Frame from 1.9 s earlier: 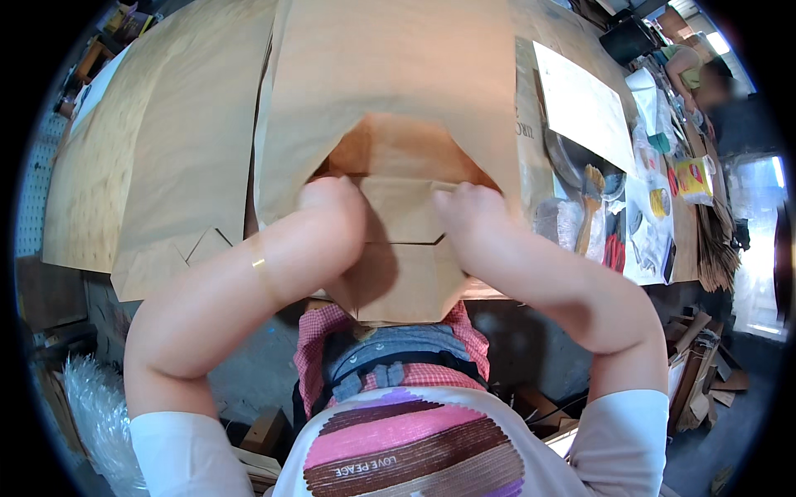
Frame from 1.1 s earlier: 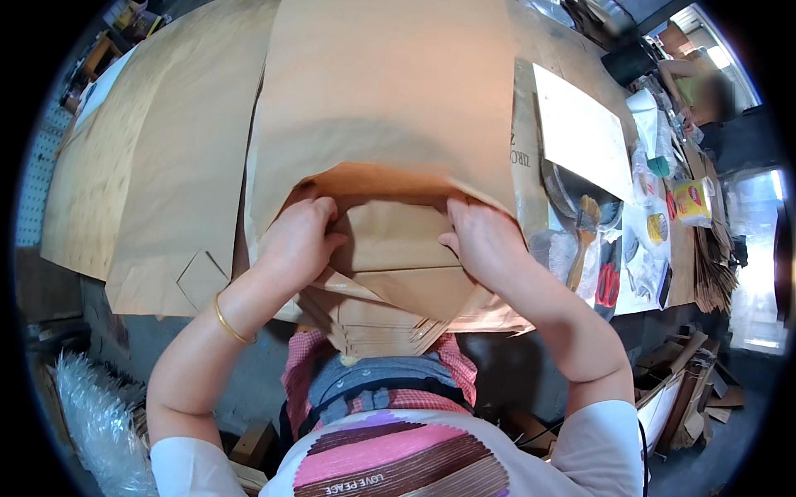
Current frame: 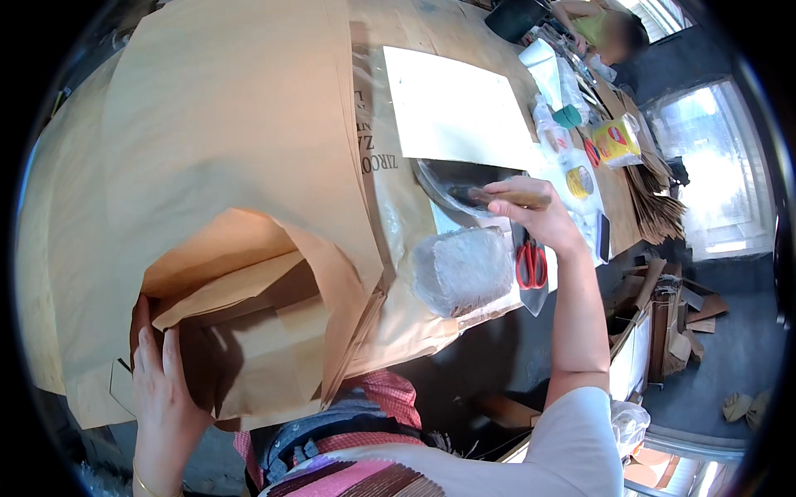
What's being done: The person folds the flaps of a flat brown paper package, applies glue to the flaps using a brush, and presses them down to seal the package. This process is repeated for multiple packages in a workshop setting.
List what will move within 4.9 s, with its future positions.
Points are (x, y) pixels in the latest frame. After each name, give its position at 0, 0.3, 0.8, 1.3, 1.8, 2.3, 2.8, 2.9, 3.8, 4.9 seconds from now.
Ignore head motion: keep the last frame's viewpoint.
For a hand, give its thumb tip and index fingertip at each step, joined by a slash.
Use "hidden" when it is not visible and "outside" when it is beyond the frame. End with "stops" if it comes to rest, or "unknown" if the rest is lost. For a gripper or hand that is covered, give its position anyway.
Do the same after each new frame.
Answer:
brown paper bag: (236, 186) (238, 183) (197, 235) (201, 235) (210, 219) (206, 227) (217, 218) (220, 222) (210, 223) (224, 218)
wooden-handled glue brush: (504, 198) (524, 183) (233, 344) (339, 287) (276, 354) (332, 310) (246, 346) (292, 335) (288, 218) (325, 361)
left hand: (198, 389)/(168, 320) (215, 396)/(170, 291) (228, 392)/(170, 276) (231, 379)/(182, 280) (220, 384)/(193, 346) (203, 347)/(193, 342) (209, 296)/(196, 296) (209, 296)/(197, 296) (177, 323)/(150, 279) (221, 319)/(200, 263)
right hand: (497, 201)/(494, 190) (533, 177)/(525, 173) (227, 334)/(229, 327) (310, 292)/(311, 284) (292, 363)/(263, 343) (331, 329)/(333, 305) (238, 343)/(234, 334) (285, 332)/(281, 325) (329, 219)/(294, 207) (344, 360)/(330, 341)

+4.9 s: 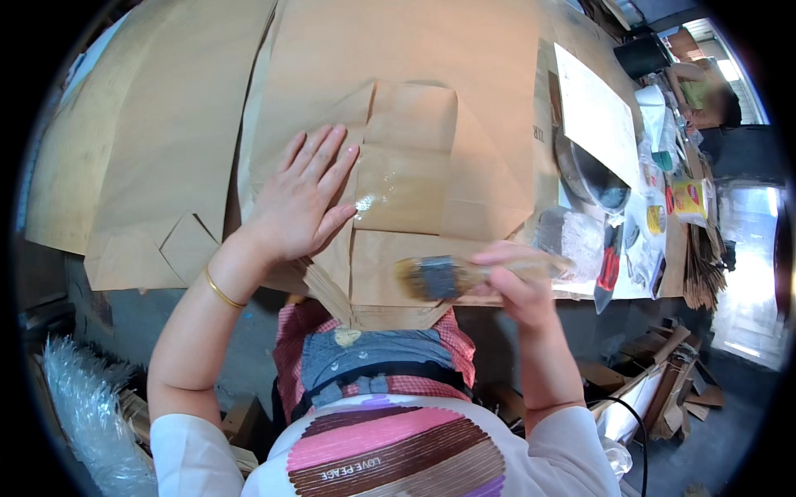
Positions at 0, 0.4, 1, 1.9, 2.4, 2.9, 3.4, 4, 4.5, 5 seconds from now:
brown paper bag: (398, 112) (397, 122) (386, 119) (401, 136) (401, 119) (406, 98) (394, 88) (423, 69) (404, 83) (405, 113)
wooden-handled glue brush: (466, 273) (448, 315) (386, 293) (410, 349) (429, 349) (494, 133) (380, 118) (601, 230) (590, 230) (590, 230)
left hand: (345, 207)/(350, 143) (357, 208)/(354, 143) (347, 180)/(357, 157) (337, 173)/(353, 149) (342, 175)/(357, 151) (336, 185)/(357, 157) (340, 190)/(332, 171) (327, 184)/(324, 169) (304, 141)/(315, 127) (295, 214)/(331, 181)
right hand: (487, 277)/(474, 257) (448, 337)/(441, 316) (386, 310)/(371, 298) (411, 363)/(405, 346) (427, 349)/(418, 336) (484, 125)/(484, 127) (367, 107)/(372, 108) (596, 240)/(601, 217) (487, 170)/(486, 155) (488, 236)/(458, 200)

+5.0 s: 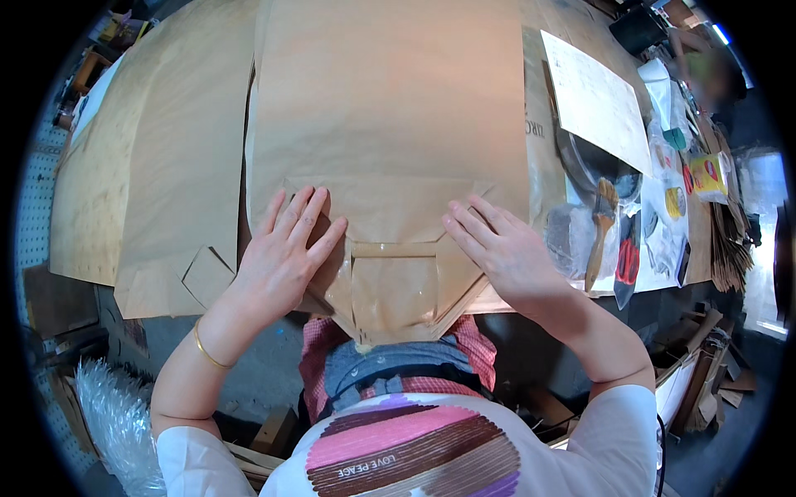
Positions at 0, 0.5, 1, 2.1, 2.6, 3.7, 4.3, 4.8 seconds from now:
brown paper bag: (389, 130) (394, 157) (386, 119) (377, 91) (384, 88) (171, 184) (178, 139) (178, 139)
brown paper bag: hidden hidden (389, 300) (389, 300) (389, 300) (351, 105) (379, 106) (386, 112)
left hand: (299, 240)/(329, 206) (319, 293)/(327, 269) (334, 213)/(316, 221) (368, 264)/(347, 194) (373, 271)/(346, 186) (166, 295)/(165, 271) (300, 166)/(298, 152) (283, 196)/(285, 190)
right hand: (490, 242)/(455, 210) (469, 284)/(466, 263) (456, 216)/(470, 217) (388, 259)/(408, 189) (402, 259)/(436, 187) (437, 191)/(430, 177) (472, 178)/(482, 153) (497, 190)/(491, 182)

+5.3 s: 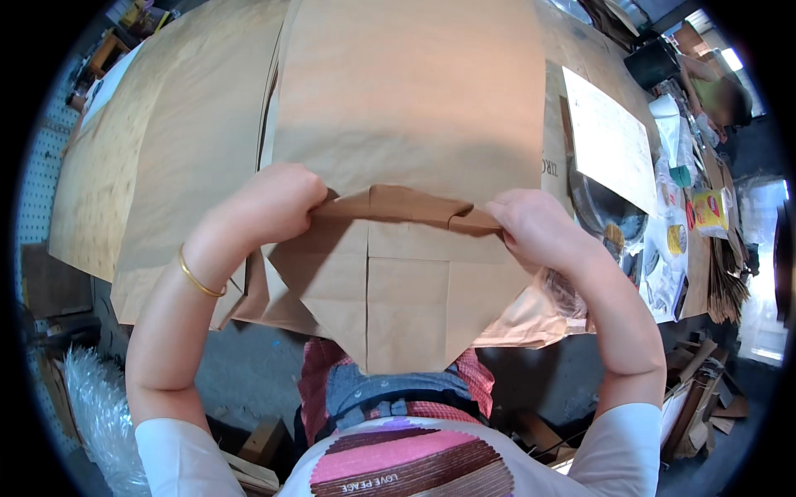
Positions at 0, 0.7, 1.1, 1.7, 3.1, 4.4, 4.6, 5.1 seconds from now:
brown paper bag: (408, 143) (411, 149) (417, 169) (421, 145) (419, 145) (387, 180) (385, 186) (407, 193)
left hand: (299, 216)/(300, 213) (360, 293)/(341, 206) (371, 208)/(354, 179) (367, 205)/(354, 173) (369, 196)/(350, 162) (364, 187)/(374, 152) (367, 165)/(367, 161) (393, 284)/(387, 287)
right hand: (507, 229)/(504, 224) (459, 284)/(480, 222) (377, 247)/(372, 204) (374, 245)/(371, 195) (382, 238)/(373, 183) (391, 240)/(402, 233) (423, 288)/(422, 277) (461, 308)/(457, 269)

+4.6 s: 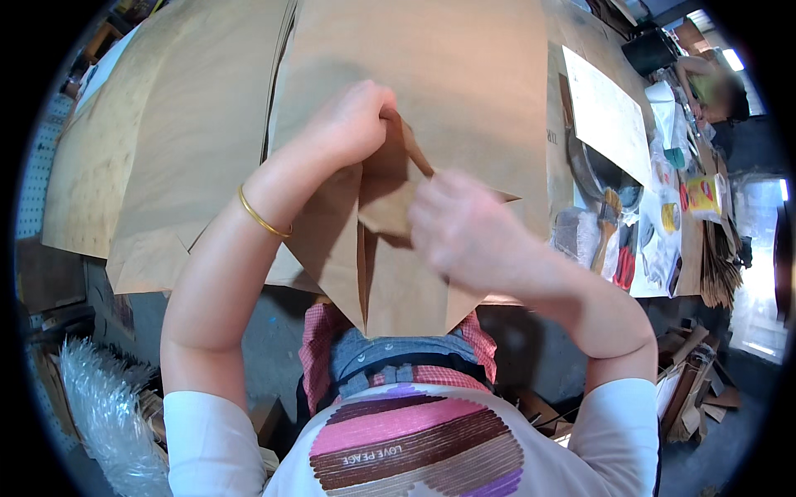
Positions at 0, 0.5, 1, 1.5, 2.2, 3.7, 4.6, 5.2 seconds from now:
brown paper bag: (410, 124) (421, 131) (425, 129) (419, 124) (432, 115) (433, 111) (417, 128) (405, 125)
wooden-handled glue brush: (606, 227) (606, 227) (606, 227) (606, 227) (606, 227) (645, 213) (528, 241) (478, 209)
left hand: (379, 122)/(379, 118) (404, 236)/(398, 238) (328, 241)/(342, 212) (326, 238)/(342, 185) (362, 213)/(352, 199) (367, 278)/(369, 138) (373, 266)/(370, 167) (350, 264)/(340, 231)
right hand: (436, 236)/(435, 225) (472, 260)/(466, 223) (508, 248)/(492, 212) (517, 234)/(506, 195) (498, 220)/(500, 212) (676, 211)/(660, 203) (522, 230)/(525, 236) (481, 218)/(470, 197)

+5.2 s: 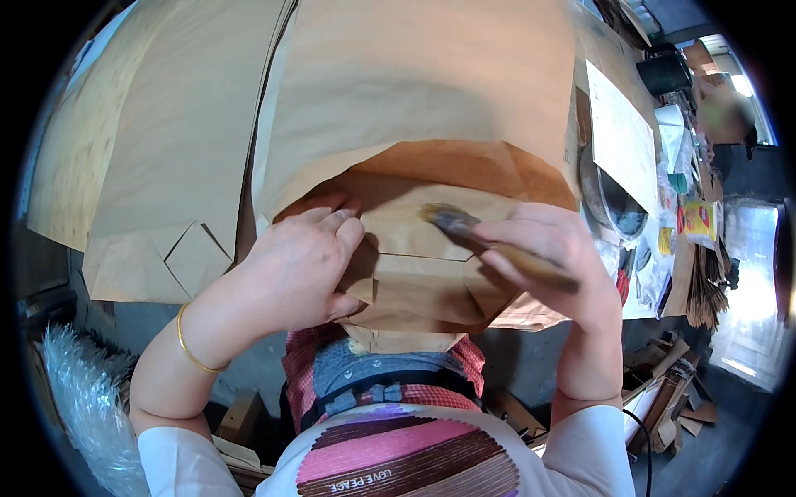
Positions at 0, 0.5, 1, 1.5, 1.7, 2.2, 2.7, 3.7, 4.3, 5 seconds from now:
brown paper bag: (417, 130) (422, 134) (425, 133) (436, 131) (426, 139) (427, 134) (426, 141) (419, 146) (426, 162) (432, 125)
wooden-handled glue brush: (498, 245) (489, 255) (529, 268) (503, 163) (491, 159) (465, 165) (478, 326) (419, 351) (434, 370) (521, 146)
left hand: (343, 285)/(333, 248) (353, 207)/(340, 207) (361, 194)/(353, 189) (359, 230)/(359, 205) (320, 196)/(307, 147) (356, 261)/(362, 200) (364, 234)/(368, 167) (365, 200)/(381, 176) (364, 200)/(375, 177) (358, 209)/(376, 183)
right hand: (497, 252)/(487, 228) (465, 246)/(462, 245) (527, 264)/(529, 262) (538, 191)/(518, 163) (531, 182)/(509, 157) (500, 187)/(477, 166) (482, 346)/(474, 327) (429, 368)/(409, 355) (431, 379)/(428, 368) (510, 145)/(509, 143)

